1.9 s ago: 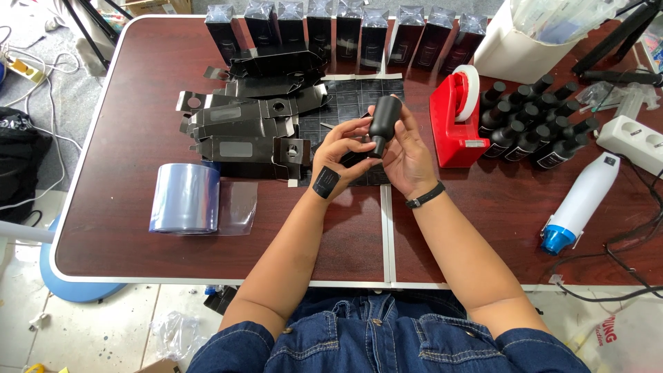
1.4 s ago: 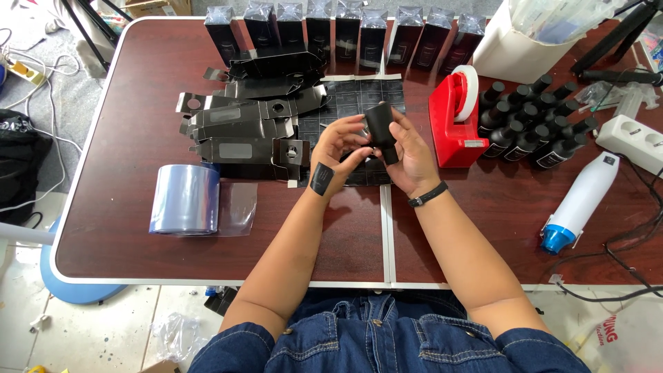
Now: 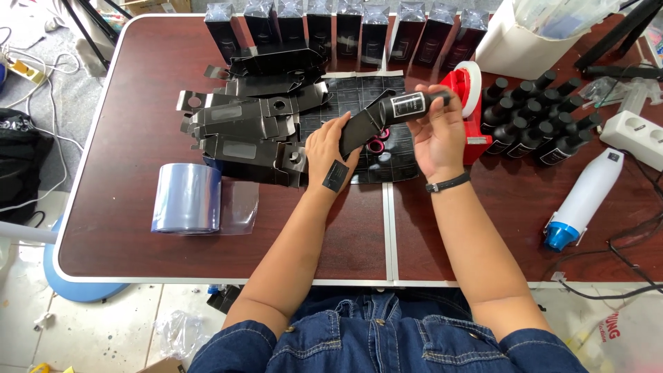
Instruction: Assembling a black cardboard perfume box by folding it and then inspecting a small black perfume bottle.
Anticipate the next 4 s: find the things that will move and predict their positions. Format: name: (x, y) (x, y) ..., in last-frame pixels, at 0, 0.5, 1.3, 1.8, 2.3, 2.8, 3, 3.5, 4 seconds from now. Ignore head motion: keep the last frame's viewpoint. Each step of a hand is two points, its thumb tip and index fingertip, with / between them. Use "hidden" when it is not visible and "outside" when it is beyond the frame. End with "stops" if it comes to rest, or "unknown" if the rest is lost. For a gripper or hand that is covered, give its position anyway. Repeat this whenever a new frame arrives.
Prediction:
small black perfume bottle: (411, 106) (437, 50) (427, 69) (415, 94) hidden hidden hidden hidden hidden
black cardboard perfume box: (362, 127) (374, 120) (380, 126) (379, 137) (387, 142) (380, 139) (374, 139) (364, 142) (363, 141)
left hand: (358, 148)/(347, 115) (363, 139)/(352, 109) (360, 140)/(359, 117) (360, 141)/(367, 121) (369, 144)/(375, 126) (357, 137)/(360, 124) (348, 126)/(350, 121) (310, 125)/(330, 124) (310, 125)/(329, 123)
right hand: (444, 98)/(434, 90) (469, 36)/(466, 30) (429, 69)/(442, 51) (409, 97)/(412, 84) (400, 112)/(403, 104) (400, 138)/(401, 128) (396, 137)/(396, 125) (390, 137)/(389, 126) (392, 127)/(388, 124)

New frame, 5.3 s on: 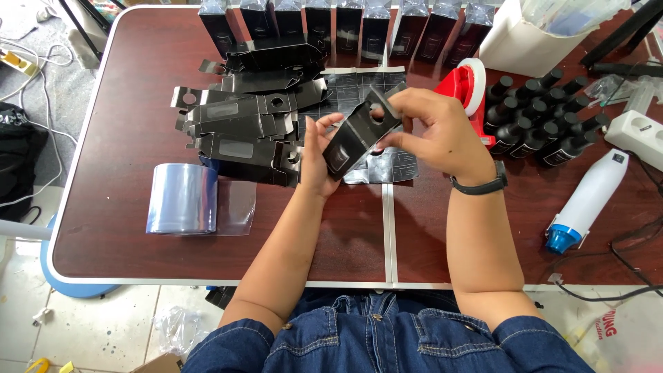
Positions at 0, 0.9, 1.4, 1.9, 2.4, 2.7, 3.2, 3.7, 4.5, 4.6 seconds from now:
left hand: (306, 119)/(340, 118) (362, 155)/(343, 125) (357, 145)/(349, 111) (339, 129)/(343, 125) (361, 152)/(357, 139) (361, 148)/(357, 144) (362, 148)/(364, 132) (360, 148)/(364, 142) stops
right hand: (374, 141)/(378, 124) (375, 154)/(374, 143) (372, 143)/(382, 143) (365, 120)/(376, 101) (373, 117)/(374, 116) (372, 117)/(373, 118) (373, 123)/(373, 122) (375, 125)/(377, 127) stops

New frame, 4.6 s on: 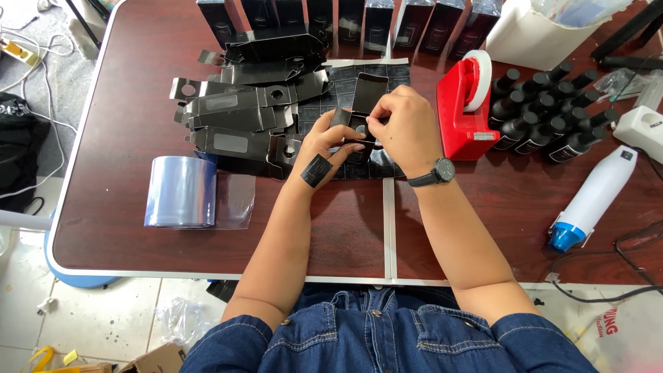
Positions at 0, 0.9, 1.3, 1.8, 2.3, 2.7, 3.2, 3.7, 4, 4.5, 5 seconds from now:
left hand: (360, 142)/(361, 137) (363, 142)/(363, 123) (369, 148)/(365, 130) (369, 149)/(364, 134) (368, 150)/(362, 132) (367, 151)/(345, 105) (367, 146)/(357, 107) (366, 143)/(363, 114) (361, 139)/(361, 116) stops
right hand: (375, 118)/(375, 122) (375, 118)/(381, 109) (383, 120)/(381, 119) (383, 116)/(382, 119) (379, 121)/(381, 117) (379, 127)/(380, 113) (384, 126)/(382, 110) (387, 128)/(382, 111) (386, 142)/(382, 123) (386, 134)/(382, 122) (385, 124)/(379, 107)

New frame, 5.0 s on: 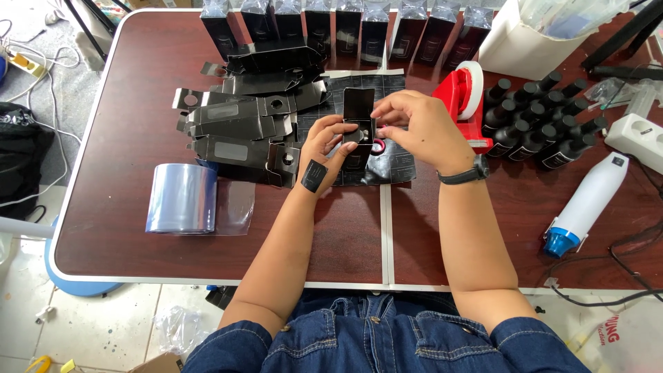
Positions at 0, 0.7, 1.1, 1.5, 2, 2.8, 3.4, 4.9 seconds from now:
left hand: (355, 142)/(355, 126) (355, 141)/(359, 131) (353, 140)/(359, 129) (354, 137)/(352, 126) (348, 138)/(343, 140) (348, 143)/(347, 140) (352, 150)/(344, 144) (349, 145)/(309, 101)
right hand: (381, 132)/(375, 116) (367, 138)/(376, 108) (364, 105)/(364, 95) (366, 135)/(361, 123) (366, 144)/(362, 134) (369, 150)/(363, 142) (367, 152)/(366, 150) (350, 147)/(357, 115)

